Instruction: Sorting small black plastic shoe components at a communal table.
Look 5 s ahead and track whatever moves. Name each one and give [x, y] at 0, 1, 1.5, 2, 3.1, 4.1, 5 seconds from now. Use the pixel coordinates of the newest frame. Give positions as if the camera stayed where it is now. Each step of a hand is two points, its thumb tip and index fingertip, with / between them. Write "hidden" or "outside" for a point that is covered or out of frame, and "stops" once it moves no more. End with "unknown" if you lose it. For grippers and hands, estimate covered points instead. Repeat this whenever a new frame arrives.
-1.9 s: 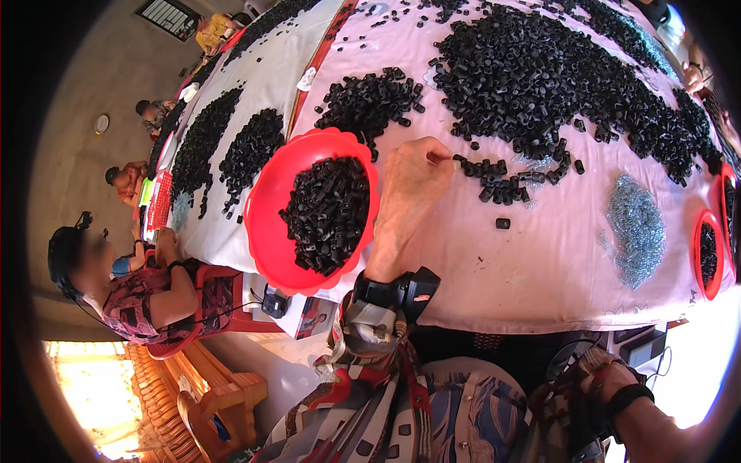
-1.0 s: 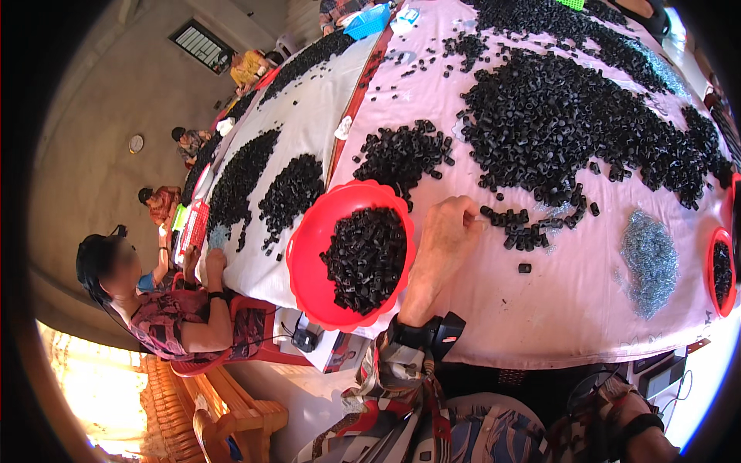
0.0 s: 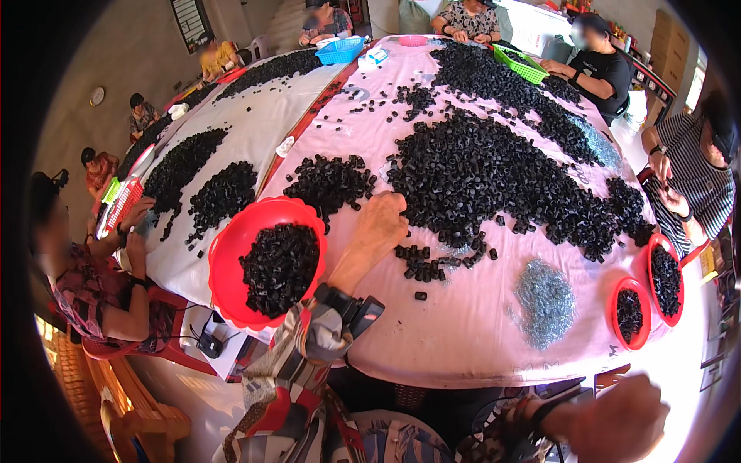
small black plastic piece: hidden [409, 226] [407, 222] [408, 222] [415, 224] [409, 217] [395, 213]
left hand: [397, 218]/[397, 211] [404, 225]/[409, 217] [400, 222]/[405, 215] [402, 223]/[410, 212] [408, 225]/[410, 222] [402, 222]/[405, 215] [388, 217]/[392, 209]
right hand: [589, 346]/[596, 338] [448, 240]/[444, 238] [438, 250]/[439, 249] [438, 252]/[436, 248] [422, 221]/[423, 218] [450, 238]/[445, 234] [440, 243]/[435, 240]

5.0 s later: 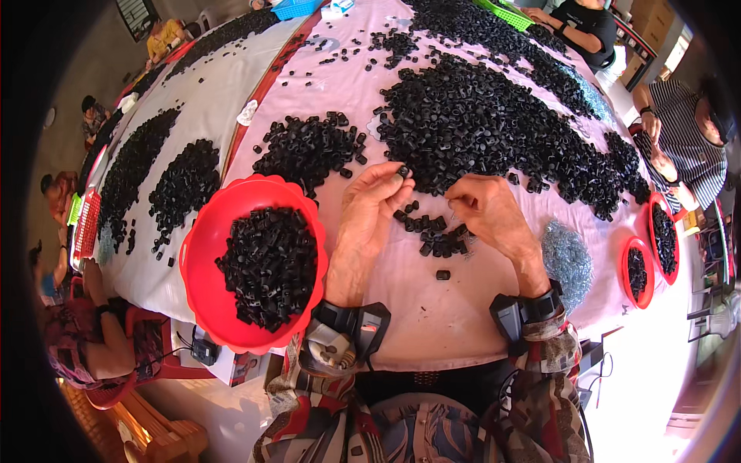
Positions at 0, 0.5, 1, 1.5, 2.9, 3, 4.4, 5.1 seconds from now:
small black plastic piece: [404, 171] [405, 165] [407, 167] [419, 176] [431, 192] [432, 192] [431, 186] [424, 183]
left hand: [396, 178]/[399, 167] [395, 172]/[397, 161] [399, 173]/[401, 163] [410, 179]/[412, 171] [426, 196]/[428, 185] [425, 197]/[428, 186] [421, 188]/[424, 178] [411, 187]/[416, 181]
right hand: [460, 204]/[453, 200] [431, 201]/[429, 194] [433, 195]/[430, 188] [445, 180]/[442, 168] [442, 189]/[441, 185] [441, 189]/[440, 186] [438, 179]/[437, 179] [426, 204]/[433, 181]

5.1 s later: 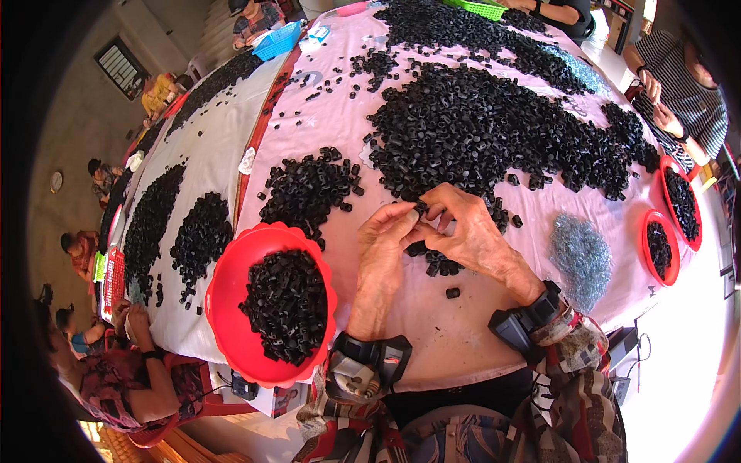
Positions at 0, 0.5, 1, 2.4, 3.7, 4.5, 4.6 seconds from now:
small black plastic piece: hidden hidden hidden hidden [412, 215] [431, 214] [427, 212]
left hand: [410, 214]/[414, 207] [415, 214]/[420, 213] [417, 213]/[420, 214] [317, 238]/[313, 230] [408, 222]/[415, 208] [432, 224]/[429, 211] [427, 221]/[424, 209]
right hand: [426, 230]/[429, 206] [428, 227]/[437, 210] [431, 228]/[438, 220] [458, 202]/[455, 199] [459, 220]/[457, 215] [448, 196]/[447, 193] [450, 196]/[448, 193]

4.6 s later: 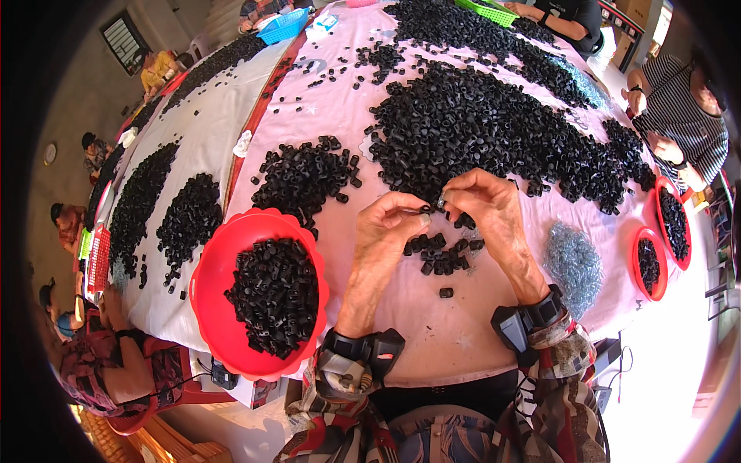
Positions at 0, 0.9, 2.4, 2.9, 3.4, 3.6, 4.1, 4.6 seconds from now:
right hand: [450, 195]/[449, 192] [443, 202]/[437, 198] [437, 207]/[434, 207] [437, 202]/[439, 206] [435, 203]/[437, 207] [436, 204]/[436, 210] [438, 210]/[435, 209] [447, 205]/[441, 198]

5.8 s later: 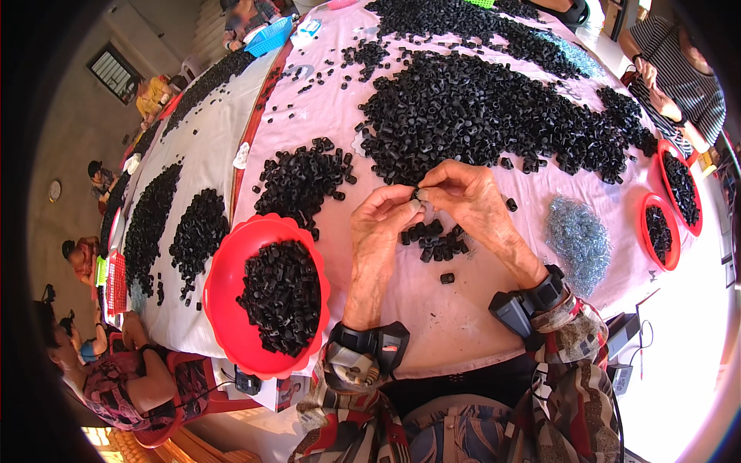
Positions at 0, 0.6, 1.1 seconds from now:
small black plastic piece: [416, 194] [415, 195] [391, 186]
left hand: [414, 203]/[410, 191] [413, 202]/[410, 191] [390, 192]/[385, 180]
right hand: [425, 195]/[425, 189] [427, 195]/[423, 191] [455, 184]/[450, 180]

